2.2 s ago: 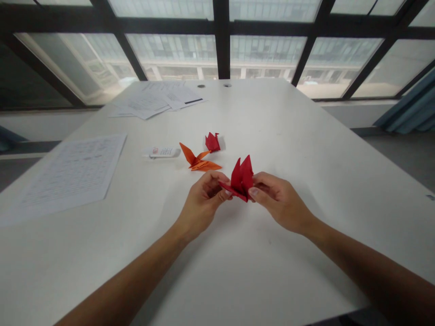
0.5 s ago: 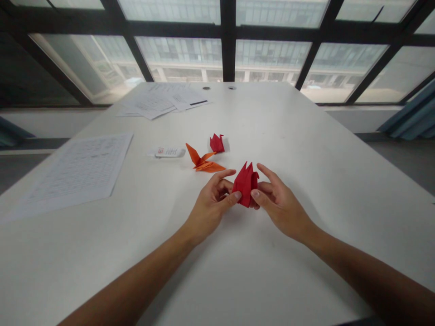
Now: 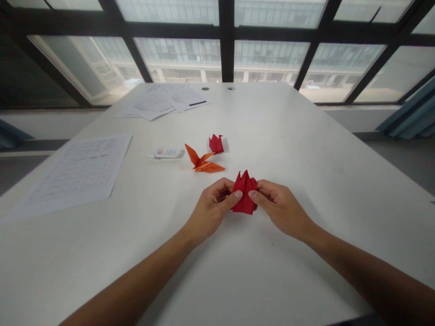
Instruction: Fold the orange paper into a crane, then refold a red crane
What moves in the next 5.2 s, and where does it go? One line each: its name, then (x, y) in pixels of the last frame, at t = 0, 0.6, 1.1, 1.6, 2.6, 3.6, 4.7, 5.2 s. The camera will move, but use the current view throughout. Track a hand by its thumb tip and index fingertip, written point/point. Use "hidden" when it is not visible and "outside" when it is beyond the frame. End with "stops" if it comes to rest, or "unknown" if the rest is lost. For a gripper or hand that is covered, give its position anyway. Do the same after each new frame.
left hand: (244, 193)/(241, 194) (241, 190)/(241, 186) (244, 193)/(247, 189) (249, 199)/(248, 198) (239, 190)/(239, 183) (242, 201)/(237, 174) (243, 200)/(246, 185) (246, 200)/(241, 196)
right hand: (249, 193)/(245, 197) (252, 187)/(243, 193) (259, 189)/(250, 182) (260, 183)/(257, 179) (250, 191)/(246, 190) (251, 190)/(257, 186) (246, 204)/(247, 189) (248, 200)/(244, 194)

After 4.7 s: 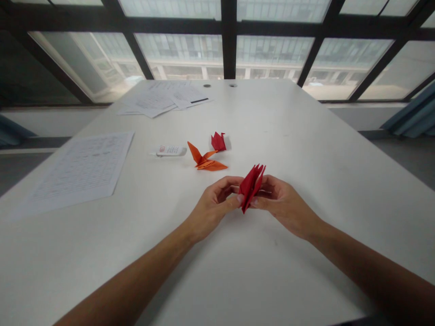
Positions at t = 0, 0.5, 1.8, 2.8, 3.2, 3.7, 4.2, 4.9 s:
large red paper crane: (250, 188) (248, 189) (246, 189) (248, 182) (246, 185) (244, 183) (255, 178) (245, 189)
left hand: (246, 199)/(249, 184) (249, 198)/(244, 194) (238, 186)/(243, 177) (250, 197)/(241, 183) (246, 195)/(243, 184) (246, 194)/(242, 172) (241, 191)/(234, 189) (227, 179)/(240, 187)
right hand: (250, 202)/(250, 188) (251, 199)/(247, 192) (251, 197)/(251, 192) (255, 192)/(257, 178) (253, 192)/(250, 186) (252, 191)/(252, 182) (262, 178)/(263, 164) (252, 194)/(254, 193)

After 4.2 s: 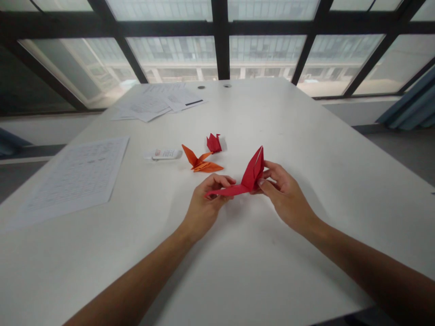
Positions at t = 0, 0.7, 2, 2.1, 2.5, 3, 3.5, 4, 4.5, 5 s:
large red paper crane: (250, 178) (240, 189) (253, 198) (252, 198) (240, 188) (240, 192) (245, 186) (244, 190) (238, 196) (236, 185)
left hand: (236, 192)/(230, 190) (222, 180)/(236, 188) (247, 203)/(250, 199) (252, 210)/(252, 194) (240, 208)/(240, 175) (240, 204)/(238, 174) (251, 210)/(242, 173) (243, 191)/(248, 181) (243, 193)/(236, 194) (236, 184)/(234, 190)
right hand: (257, 178)/(258, 164) (247, 194)/(250, 193) (253, 186)/(259, 175) (254, 186)/(261, 176) (252, 188)/(251, 173) (247, 196)/(244, 189) (248, 197)/(247, 192) (245, 198)/(244, 192) (244, 200)/(243, 197) (245, 204)/(246, 195)

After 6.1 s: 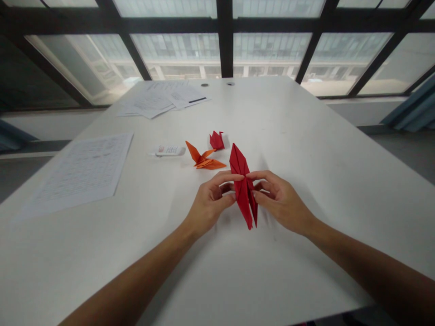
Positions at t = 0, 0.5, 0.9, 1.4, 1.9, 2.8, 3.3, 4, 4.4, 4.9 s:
large red paper crane: (243, 187) (238, 187) (242, 183) (243, 183) (247, 184) (240, 187) (244, 181) (252, 178) (249, 171) (245, 173)
left hand: (241, 196)/(244, 180) (236, 179)/(235, 188) (237, 179)/(241, 184) (239, 186)/(231, 184) (244, 188)/(239, 188) (238, 181)/(237, 184) (235, 180)/(234, 185) (248, 196)/(238, 187) (245, 191)/(238, 191) (250, 194)/(243, 185)
right hand: (252, 192)/(247, 179) (246, 198)/(247, 196) (251, 186)/(249, 190) (249, 192)/(249, 197) (251, 200)/(243, 200) (252, 185)/(249, 176) (247, 192)/(245, 188) (253, 185)/(248, 178) (258, 184)/(255, 174) (252, 191)/(250, 190)

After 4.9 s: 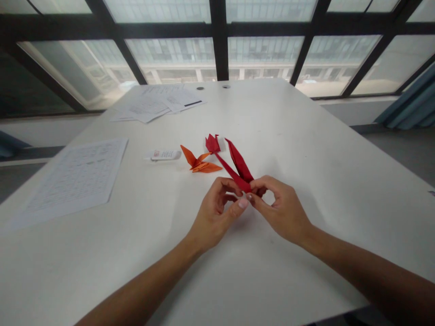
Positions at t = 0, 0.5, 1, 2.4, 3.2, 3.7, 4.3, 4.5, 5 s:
large red paper crane: (241, 177) (236, 180) (240, 186) (249, 195) (245, 190) (252, 187) (240, 189) (242, 195) (243, 196)
left hand: (246, 198)/(240, 189) (238, 190)/(240, 189) (240, 193)/(235, 177) (241, 196)/(235, 176) (233, 187)/(230, 186) (243, 194)/(243, 186) (238, 196)/(234, 177) (242, 202)/(238, 170) (238, 198)/(246, 185)
right hand: (249, 195)/(247, 194) (250, 196)/(251, 183) (254, 194)/(241, 173) (251, 204)/(253, 200) (255, 190)/(254, 173) (252, 188)/(258, 174) (248, 202)/(251, 181) (246, 203)/(245, 173) (250, 200)/(242, 193)

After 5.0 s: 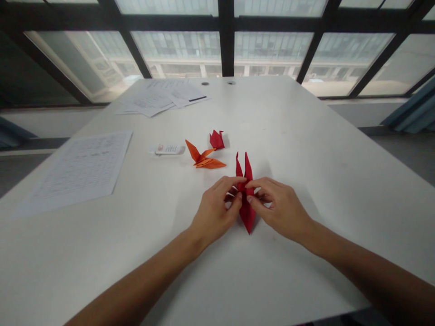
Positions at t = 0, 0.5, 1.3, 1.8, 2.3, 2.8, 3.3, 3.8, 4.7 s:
left hand: (240, 195)/(249, 182) (243, 201)/(252, 185) (239, 193)/(248, 186) (238, 197)/(246, 193) (236, 185)/(231, 173) (241, 190)/(237, 164) (243, 189)/(239, 176) (242, 190)/(244, 179) (245, 191)/(234, 190)
right hand: (252, 197)/(244, 190) (251, 203)/(252, 196) (257, 197)/(248, 187) (257, 197)/(248, 187) (253, 191)/(253, 180) (251, 191)/(253, 181) (254, 195)/(255, 174) (251, 194)/(252, 171) (255, 187)/(255, 172)

